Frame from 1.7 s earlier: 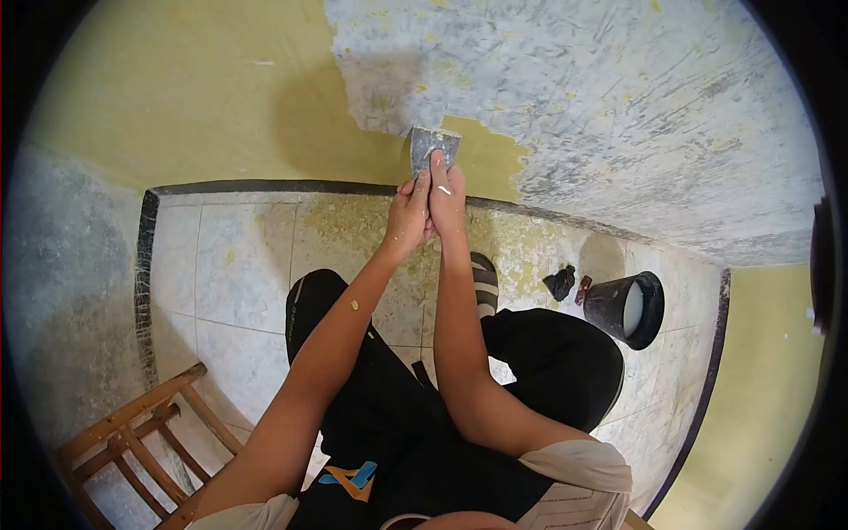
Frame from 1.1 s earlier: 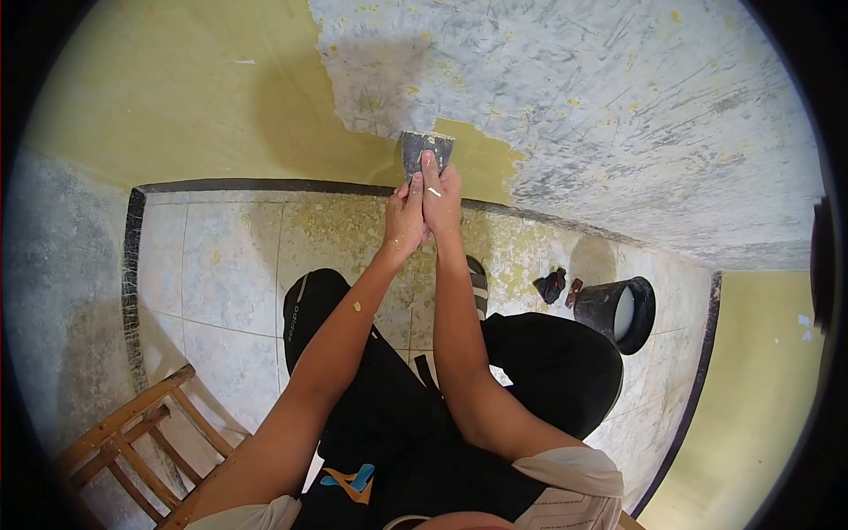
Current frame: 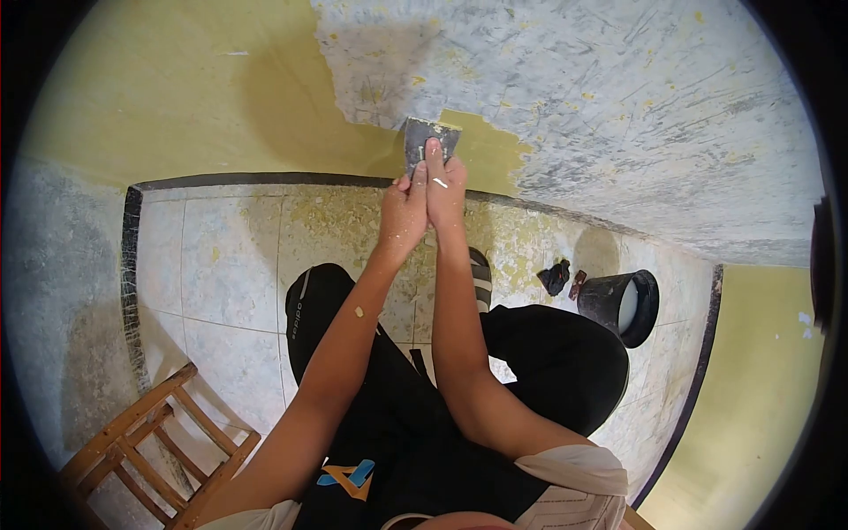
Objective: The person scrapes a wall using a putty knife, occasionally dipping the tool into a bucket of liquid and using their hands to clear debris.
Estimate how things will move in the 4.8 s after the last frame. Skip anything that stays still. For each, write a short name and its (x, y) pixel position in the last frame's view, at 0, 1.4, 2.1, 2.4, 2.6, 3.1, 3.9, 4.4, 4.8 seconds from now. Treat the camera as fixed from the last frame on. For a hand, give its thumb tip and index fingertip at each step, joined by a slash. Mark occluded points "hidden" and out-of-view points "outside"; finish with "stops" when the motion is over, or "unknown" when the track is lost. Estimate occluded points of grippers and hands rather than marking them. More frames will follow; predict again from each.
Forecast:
metal putty knife: (428, 152) (432, 149) (441, 153) (437, 149) (438, 153) (438, 149) (445, 145) (413, 161) (354, 212)
left hand: (422, 166)/(428, 193) (423, 157)/(431, 180) (438, 162)/(458, 182) (431, 160)/(446, 179) (431, 162)/(439, 180) (434, 157)/(440, 171) (437, 155)/(436, 166) (410, 168)/(440, 188) (331, 200)/(370, 224)
right hand: (436, 137)/(422, 161) (433, 135)/(430, 165) (441, 138)/(447, 163) (438, 138)/(436, 163) (440, 141)/(431, 163) (442, 136)/(431, 161) (450, 132)/(437, 164) (433, 147)/(428, 173) (142, 279)/(176, 246)

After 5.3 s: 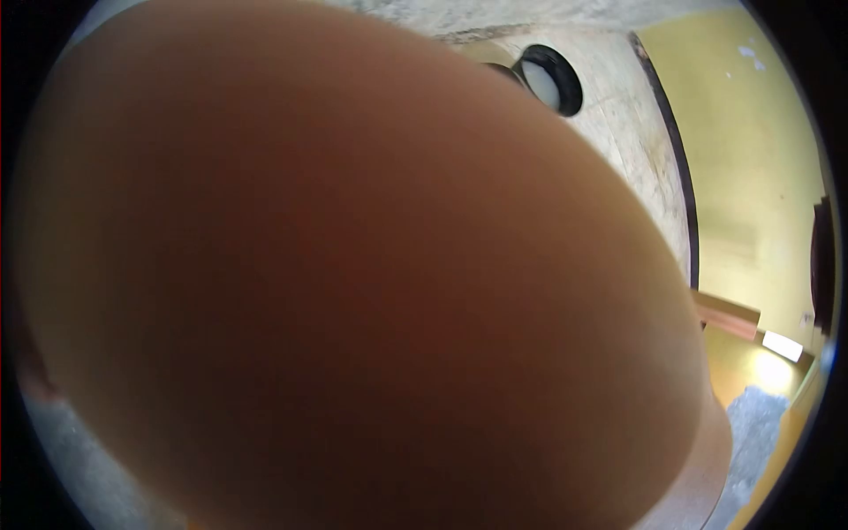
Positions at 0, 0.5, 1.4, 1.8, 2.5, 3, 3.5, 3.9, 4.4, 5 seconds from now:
metal putty knife: (218, 143) (213, 128) (268, 66) stops
left hand: (202, 157)/(237, 151) (209, 137)/(246, 137) (255, 67)/(292, 89) (260, 70)/(298, 98) (260, 71)/(288, 89) (262, 69)/(291, 81) (261, 67)/(294, 84) (259, 66)/(290, 82) (259, 63)/(287, 76) (252, 66)/(283, 80)
right hand: (84, 304)/(90, 273) (214, 165)/(224, 158) (266, 56)/(261, 83) (266, 56)/(267, 84) (265, 55)/(273, 73) (266, 50)/(265, 67) (271, 53)/(272, 70) (268, 57)/(273, 80) (263, 53)/(278, 77) (262, 60)/(271, 86)

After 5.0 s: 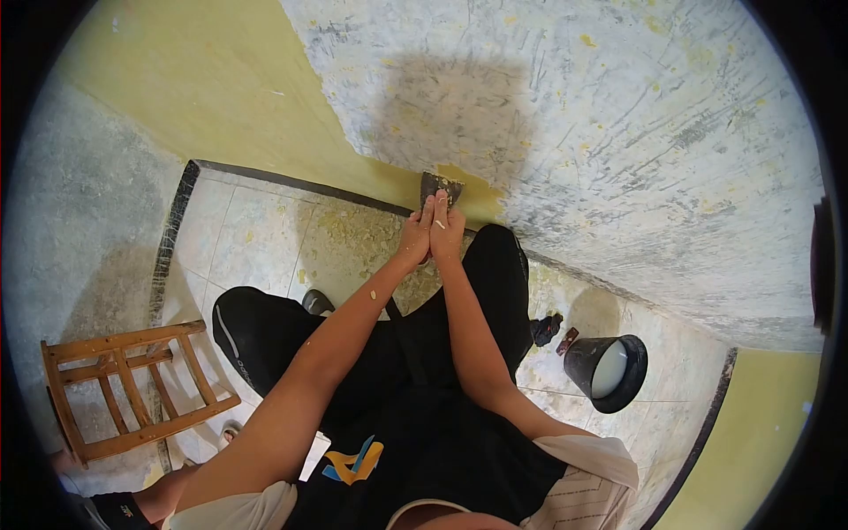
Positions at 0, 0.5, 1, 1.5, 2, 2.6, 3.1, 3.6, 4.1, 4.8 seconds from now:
metal putty knife: (439, 201) (437, 200) (440, 198) (442, 197) (442, 196) (448, 175) (445, 211) (449, 210) (445, 209) (446, 191)
left hand: (427, 196)/(440, 221) (433, 198)/(435, 216) (429, 196)/(440, 216) (429, 193)/(448, 214) (432, 190)/(451, 212) (438, 178)/(454, 191) (438, 209)/(447, 234) (442, 209)/(449, 236) (438, 204)/(437, 231) (438, 186)/(445, 201)
right hand: (439, 194)/(429, 217) (442, 190)/(433, 218) (439, 189)/(432, 218) (444, 190)/(440, 220) (444, 186)/(442, 214) (449, 173)/(440, 194) (447, 205)/(441, 226) (454, 204)/(444, 224) (450, 199)/(442, 222) (449, 183)/(439, 204)

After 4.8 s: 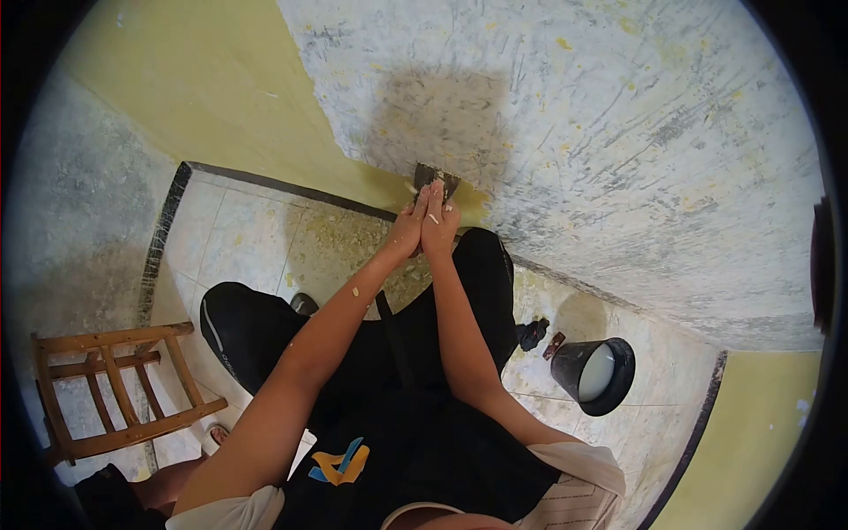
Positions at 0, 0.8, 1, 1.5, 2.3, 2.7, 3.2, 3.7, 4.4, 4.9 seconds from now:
metal putty knife: (432, 195) (441, 218) (447, 217) (447, 218) (446, 215) (451, 218) (445, 217) (386, 225) (284, 195) (402, 226)
left hand: (423, 189)/(431, 204) (432, 213)/(439, 234) (441, 213)/(446, 238) (442, 213)/(446, 241) (439, 209)/(432, 230) (443, 207)/(452, 225) (440, 211)/(464, 225) (372, 223)/(416, 229) (266, 199)/(307, 198) (392, 215)/(400, 257)
right hand: (435, 187)/(425, 208) (445, 209)/(434, 231) (453, 206)/(436, 225) (453, 205)/(438, 227) (453, 201)/(440, 219) (453, 203)/(444, 223) (449, 207)/(440, 233) (394, 225)/(409, 244) (362, 230)/(370, 225) (423, 210)/(401, 226)

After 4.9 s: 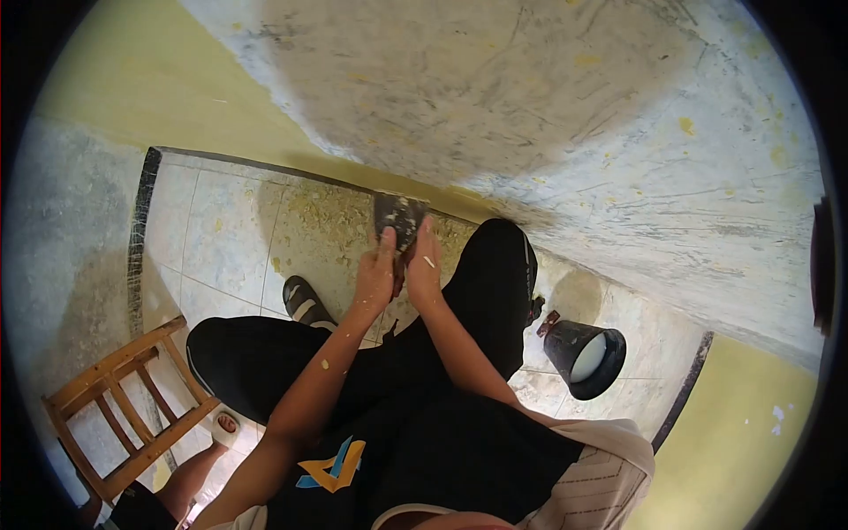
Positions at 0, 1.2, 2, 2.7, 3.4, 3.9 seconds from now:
metal putty knife: (398, 236) (438, 214) (435, 209) (429, 211) (425, 208) (398, 223)
left hand: (385, 228)/(396, 273) (431, 211)/(427, 240) (426, 206)/(431, 229) (423, 212)/(426, 239) (414, 209)/(418, 239) (389, 229)/(387, 255)
right hand: (421, 217)/(396, 231) (446, 205)/(435, 216) (435, 199)/(425, 211) (434, 202)/(420, 220) (431, 202)/(415, 218) (404, 218)/(387, 237)

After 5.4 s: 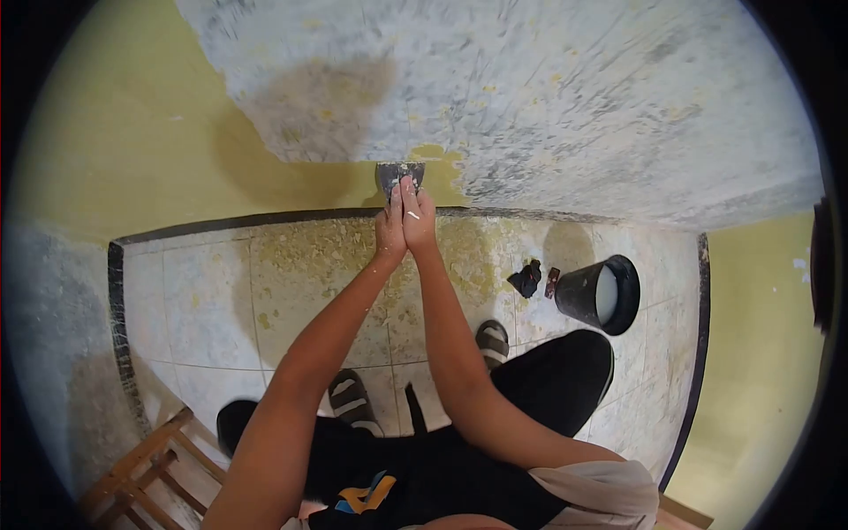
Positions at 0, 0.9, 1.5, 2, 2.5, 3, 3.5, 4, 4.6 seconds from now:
metal putty knife: (401, 188) (397, 188) (398, 184) (402, 181) (413, 183) (416, 183) stops
left hand: (394, 188)/(404, 200) (392, 195)/(403, 201) (387, 193)/(401, 189) (397, 187)/(409, 193) (402, 189)/(417, 199) (407, 192)/(419, 202) (410, 192)/(423, 199) (407, 192)/(423, 210) (417, 190)/(429, 204)
right hand: (406, 183)/(403, 208) (400, 183)/(396, 212) (401, 179)/(400, 211) (404, 176)/(398, 205) (416, 178)/(410, 211) (419, 177)/(412, 209) (424, 178)/(417, 204) stops

